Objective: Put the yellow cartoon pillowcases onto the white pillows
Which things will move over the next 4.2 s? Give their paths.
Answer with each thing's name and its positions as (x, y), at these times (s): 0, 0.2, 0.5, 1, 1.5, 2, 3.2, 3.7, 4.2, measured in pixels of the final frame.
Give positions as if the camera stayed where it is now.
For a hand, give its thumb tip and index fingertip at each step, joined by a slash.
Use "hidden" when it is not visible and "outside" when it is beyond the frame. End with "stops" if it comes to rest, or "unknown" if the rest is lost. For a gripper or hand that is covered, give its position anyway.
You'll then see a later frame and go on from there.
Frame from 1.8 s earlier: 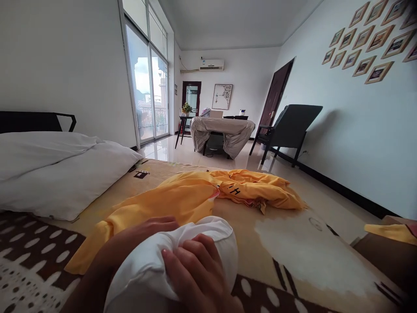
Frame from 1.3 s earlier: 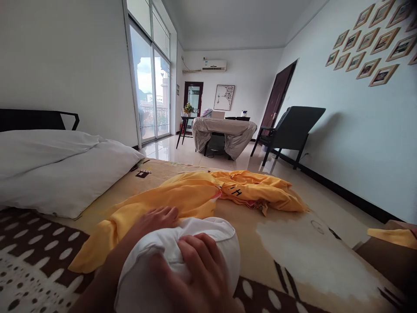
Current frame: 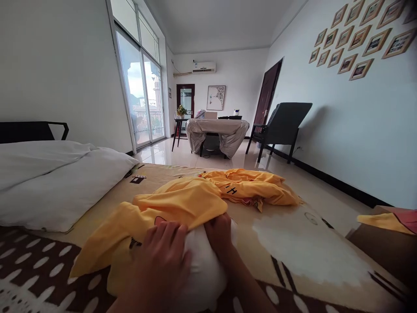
white pillow: (192, 265) (191, 266) (180, 261) (159, 240) (137, 251) (144, 259) (193, 289) (187, 245) (184, 251)
yellow cartoon pillowcase: (163, 210) (164, 208) (162, 205) (155, 183) (141, 182) (121, 198) (206, 216) (200, 190) (196, 194)
left hand: (183, 247)/(187, 233) (180, 237)/(183, 227) (162, 225)/(171, 228) (116, 210)/(125, 203) (101, 214)/(109, 206) (126, 227)/(130, 224) (144, 243)/(153, 231) (145, 208)/(156, 203) (142, 220)/(153, 216)
right hand: (206, 215)/(203, 217) (204, 211)/(203, 217) (194, 218)/(193, 220) (192, 224)/(195, 202) (145, 312)/(145, 240) (136, 307)/(135, 257) unknown

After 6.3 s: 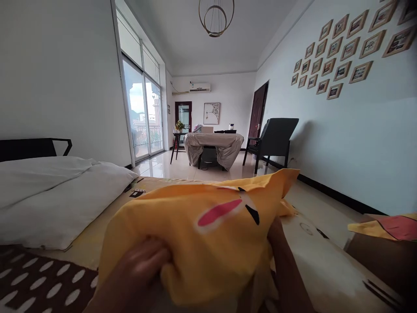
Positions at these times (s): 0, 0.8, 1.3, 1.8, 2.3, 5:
white pillow: hidden (161, 157) (201, 195) (194, 204) (187, 213) (191, 155)
yellow cartoon pillowcase: (199, 235) (208, 145) (182, 128) (192, 151) (202, 176) (191, 93)
left hand: (162, 261)/(169, 269) (162, 251)/(169, 221) (190, 237)/(192, 220) unknown

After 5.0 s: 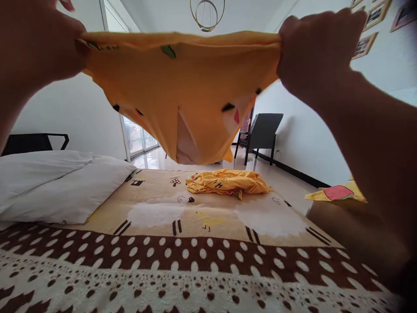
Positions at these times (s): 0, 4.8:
white pillow: (186, 139) (162, 228)
yellow cartoon pillowcase: (186, 96) (150, 210)
right hand: (273, 42)/(281, 65) (230, 211)/(228, 211)

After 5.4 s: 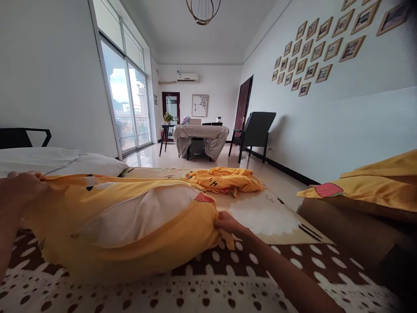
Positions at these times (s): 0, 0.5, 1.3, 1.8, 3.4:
white pillow: (137, 217) (156, 106) (186, 215) (194, 224) (173, 202)
yellow cartoon pillowcase: (127, 226) (184, 124) (171, 187) (181, 194) (170, 167)
right hand: (211, 221)/(212, 221) (268, 64)/(270, 64) (211, 124)/(210, 123) (225, 151)/(220, 148) (224, 100)/(230, 102)

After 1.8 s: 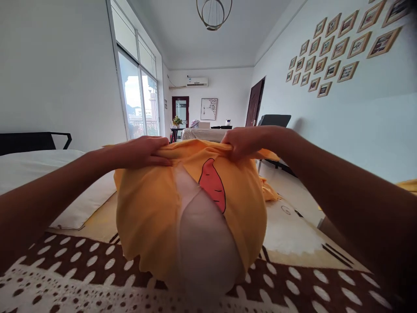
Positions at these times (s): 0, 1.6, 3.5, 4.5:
white pillow: (202, 239) (181, 214) (166, 221) (182, 219)
yellow cartoon pillowcase: (189, 204) (178, 175) (164, 257) (176, 248)
left hand: (171, 163)/(163, 157) (146, 89)/(143, 86) unknown
right hand: (237, 160)/(231, 156) (237, 106)/(244, 107) (231, 188)/(233, 179) (218, 200)/(228, 209)

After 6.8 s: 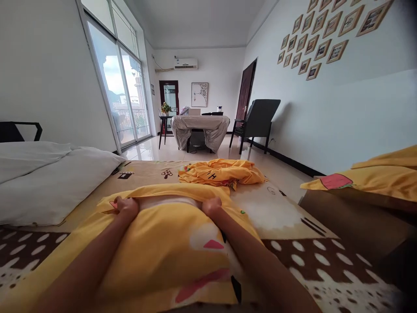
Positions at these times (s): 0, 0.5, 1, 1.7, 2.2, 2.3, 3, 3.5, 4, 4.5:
white pillow: (169, 203) (169, 203) (169, 203) (168, 186) (171, 182) (171, 182) (168, 188) (169, 185) stops
yellow cartoon pillowcase: (166, 248) (172, 223) (174, 219) (173, 221) (172, 220) (172, 222) (175, 217) stops
right hand: (202, 212)/(205, 209) (202, 196)/(198, 189) (214, 194)/(206, 189) (219, 189)/(214, 188) (217, 193)/(212, 189) (219, 192)/(214, 189) (221, 187)/(214, 180) (225, 185)/(219, 179) (224, 184)/(218, 177) (223, 184)/(218, 183)

